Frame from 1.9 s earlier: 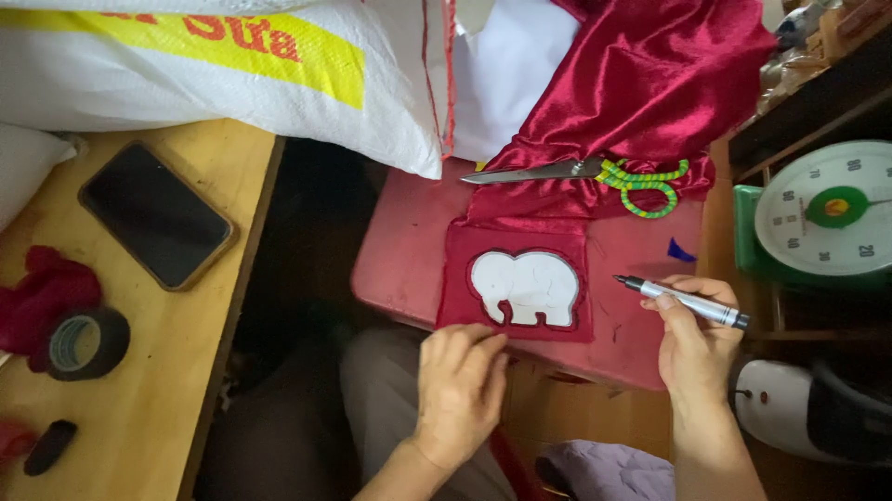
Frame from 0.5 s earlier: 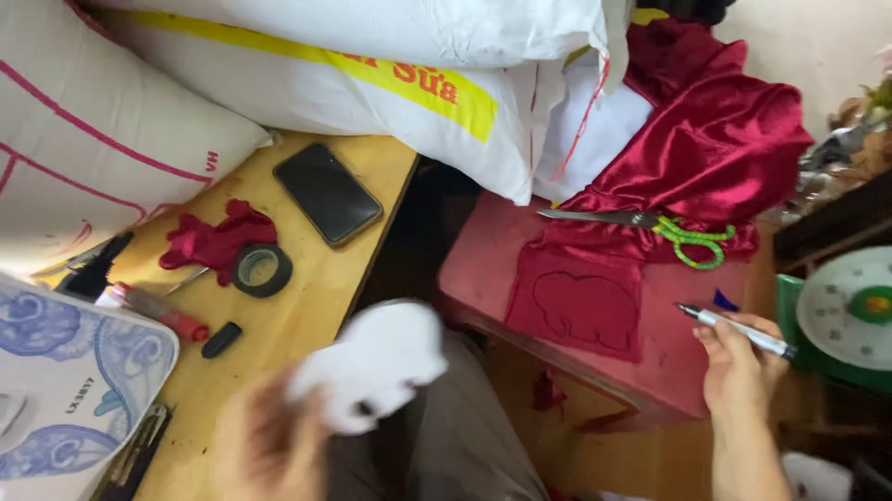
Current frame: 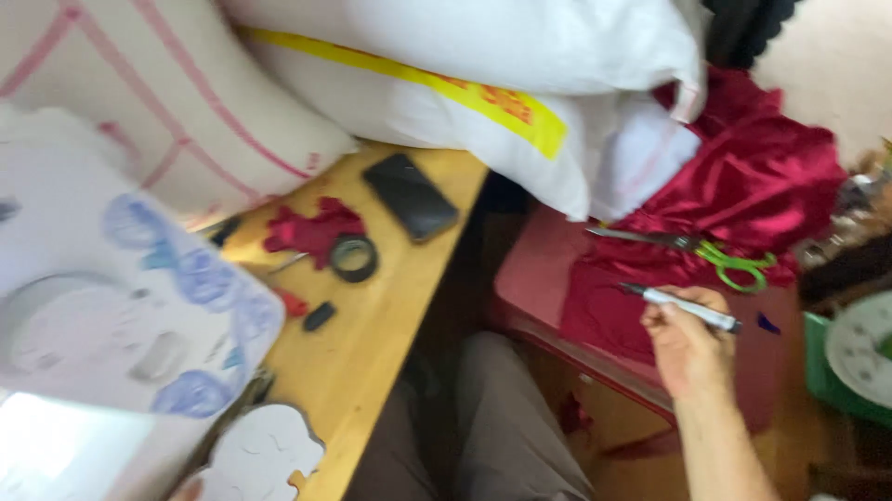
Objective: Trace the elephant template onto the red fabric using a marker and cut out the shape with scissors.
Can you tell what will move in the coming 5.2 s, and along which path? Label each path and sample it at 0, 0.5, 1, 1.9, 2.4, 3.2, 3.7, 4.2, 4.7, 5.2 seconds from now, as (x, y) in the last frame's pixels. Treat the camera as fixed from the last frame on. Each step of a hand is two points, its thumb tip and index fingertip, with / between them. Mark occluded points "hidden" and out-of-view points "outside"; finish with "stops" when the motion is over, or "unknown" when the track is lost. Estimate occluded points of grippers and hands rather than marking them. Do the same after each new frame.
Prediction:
white paper elephant template: (352, 402) (219, 476) (219, 483) (218, 496) (218, 496) (218, 496) (218, 496) (218, 496) hidden hidden
permanent marker: (683, 308) (481, 301) (480, 345) (470, 402) (491, 402) (484, 411) (460, 417) (339, 291) (310, 308) (310, 308)
black marker cap: (318, 316) (318, 316) (319, 329) (375, 420) (392, 423) (411, 436) (352, 345) (310, 281) (277, 280) (277, 280)
right hand: (666, 310)/(683, 297) (462, 310)/(464, 290) (489, 349)/(491, 335) (480, 394)/(480, 385) (488, 408)/(488, 392) (476, 446)/(471, 418) (441, 436)/(436, 421) (357, 318)/(325, 283) (653, 271)/(647, 264) (741, 275)/(718, 246)

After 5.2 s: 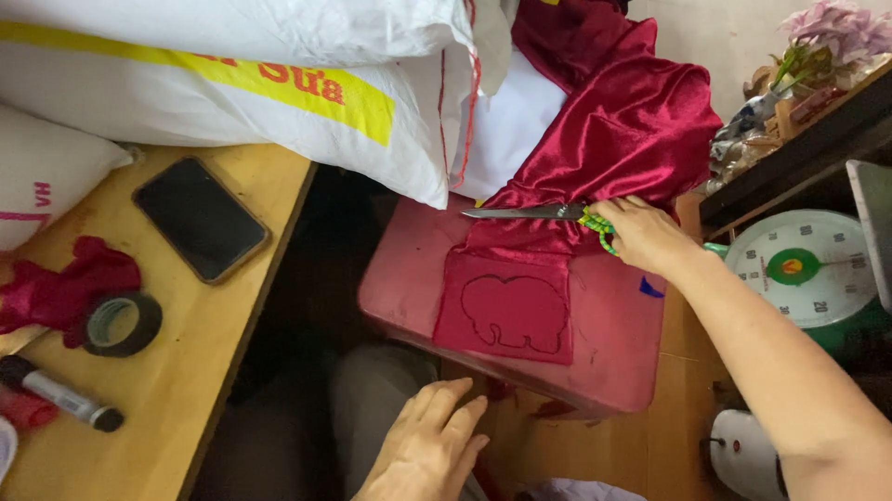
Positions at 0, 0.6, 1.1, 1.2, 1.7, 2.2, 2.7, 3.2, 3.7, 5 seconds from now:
scissors with green-yellow handles: (574, 213) (575, 204) (633, 201) (655, 233) (740, 335) (716, 312) (676, 280) (650, 265) (646, 259) (681, 272)
left hand: (484, 439)/(483, 399) (485, 422)/(491, 393) (503, 417)/(515, 393) (520, 404)/(534, 384) (532, 365)/(535, 365) (534, 335)/(537, 328) (530, 329)/(533, 320) (527, 336)/(534, 325) (527, 337)/(534, 326) (530, 351)/(533, 341)
right hand: (616, 243)/(593, 212) (619, 229)/(582, 194) (650, 259)/(642, 190) (674, 299)/(660, 229) (786, 361)/(762, 357) (729, 310)/(768, 329) (719, 298)/(692, 299) (697, 282)/(653, 288) (680, 282)/(658, 293) (716, 287)/(707, 295)

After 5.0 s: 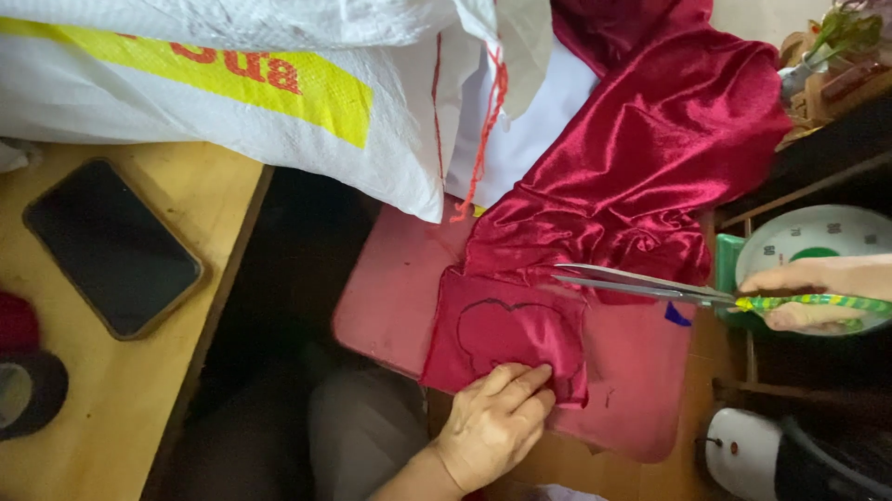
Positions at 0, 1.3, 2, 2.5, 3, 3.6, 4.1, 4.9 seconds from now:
scissors with green-yellow handles: (722, 299) (639, 324) (593, 316) (592, 290) (660, 352) (597, 245) stops
red fabric piece with elephant outline: (507, 334) (513, 341) (510, 349) (514, 349) (519, 366) (485, 345) (488, 342) (498, 331)
left hand: (545, 408)/(549, 396) (548, 418)/(555, 413) (550, 423)/(558, 418) (560, 420)/(564, 416) (468, 313)/(446, 290) (438, 295)/(432, 275) (433, 290)/(435, 277) (442, 277)/(446, 268)
right hand: (763, 320)/(748, 325) (664, 372)/(654, 333) (608, 353)/(635, 338) (597, 328)/(612, 319) (669, 411)/(672, 362) (633, 284)/(616, 246) (552, 312)/(561, 304) (578, 306)/(578, 302)

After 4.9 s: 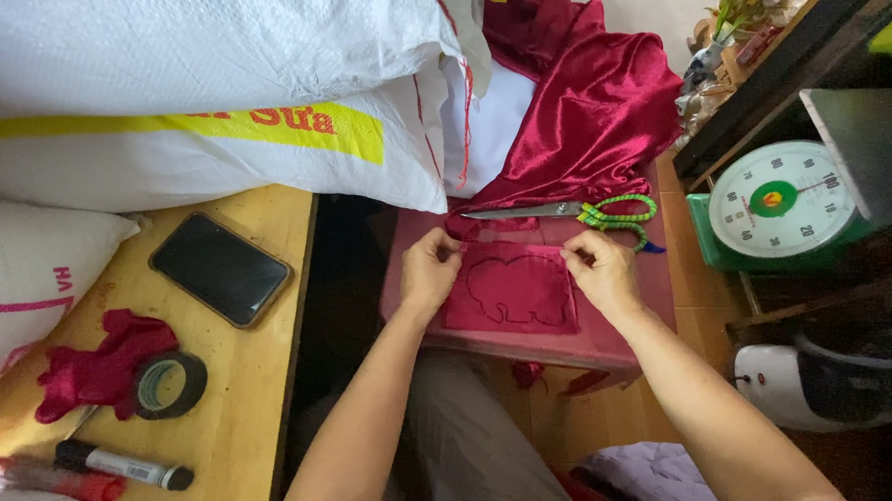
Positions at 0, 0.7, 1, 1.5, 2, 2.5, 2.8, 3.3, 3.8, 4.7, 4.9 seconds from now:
white paper elephant template: hidden hidden hidden hidden hidden hidden hidden outside outside (485, 434) (518, 352)
red fabric piece with elephant outline: (510, 288) (510, 290) (508, 290) (509, 289) (512, 326) (510, 311) (512, 313) (506, 301) stops
left hand: (457, 256)/(458, 249) (466, 259)/(469, 250) (461, 257)/(466, 250) (458, 256)/(464, 249) (476, 395)/(482, 388) (486, 321)/(478, 284) (483, 319)/(470, 286) (487, 443)/(472, 407) outside (480, 488)/(481, 466) (501, 395)/(474, 341)
right hand: (568, 254)/(566, 250) (565, 259)/(563, 253) (564, 264)/(564, 259) (569, 268)/(568, 250) (573, 402)/(562, 386) (536, 339)/(535, 283) (542, 335)/(536, 278) (544, 330)/(533, 279) unknown

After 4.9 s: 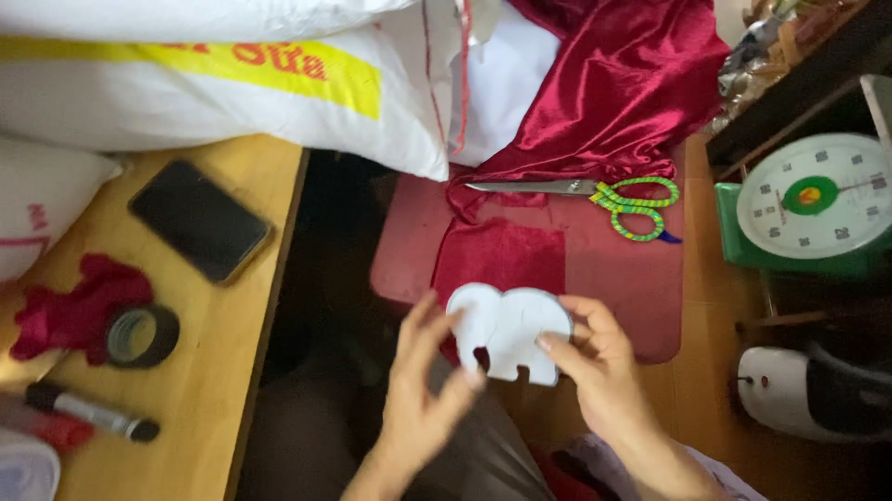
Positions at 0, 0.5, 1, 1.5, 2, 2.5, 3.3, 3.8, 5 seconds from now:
white paper elephant template: (509, 330) (511, 266) stops
red fabric piece with elephant outline: (502, 260) (502, 260) (502, 260) (502, 260) (502, 260) (496, 293) (508, 249) (508, 243) (492, 303)
left hand: (482, 373)/(460, 314) (476, 261)/(463, 230) (480, 255)/(467, 236) (480, 255)/(470, 237) (457, 276)/(451, 260) (456, 362)/(455, 368) (475, 199)/(480, 197) (471, 196)/(476, 199) (452, 327)/(453, 327)
right hand: (539, 341)/(551, 306) (552, 283)/(568, 245) (576, 280)/(576, 262) (543, 291)/(544, 269) (559, 291)/(562, 278) (529, 370)/(533, 349) (588, 266)/(571, 242) (566, 265)/(561, 232) (564, 311)/(561, 306)

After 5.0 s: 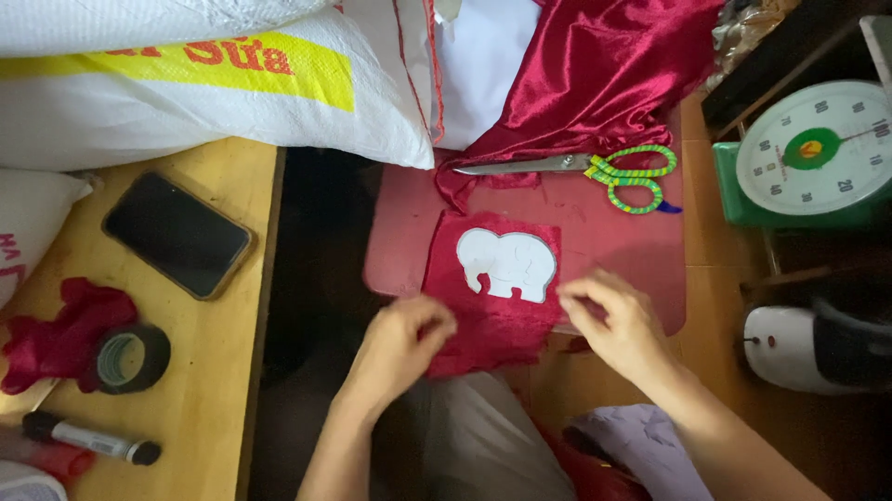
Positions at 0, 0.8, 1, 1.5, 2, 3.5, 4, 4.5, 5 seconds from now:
white paper elephant template: (506, 262) (458, 233) (431, 230) stops
red fabric piece with elephant outline: (491, 299) (530, 265) (540, 261) (540, 259) (547, 278) (558, 251) stops
left hand: (452, 328)/(453, 327) (421, 229)/(411, 222) (398, 228)/(378, 211) (484, 357)/(487, 337) (494, 352)/(493, 341) (497, 240)/(490, 228) (492, 244)/(504, 223) (491, 249)/(499, 220) (495, 255)/(501, 226)
right hand: (566, 301)/(563, 296) (580, 206)/(586, 202) (595, 201)/(603, 191) (589, 382)/(577, 352) (602, 372)/(598, 350) (604, 221)/(603, 200) (603, 206)/(606, 195) (591, 207)/(596, 200) (585, 210)/(591, 191)

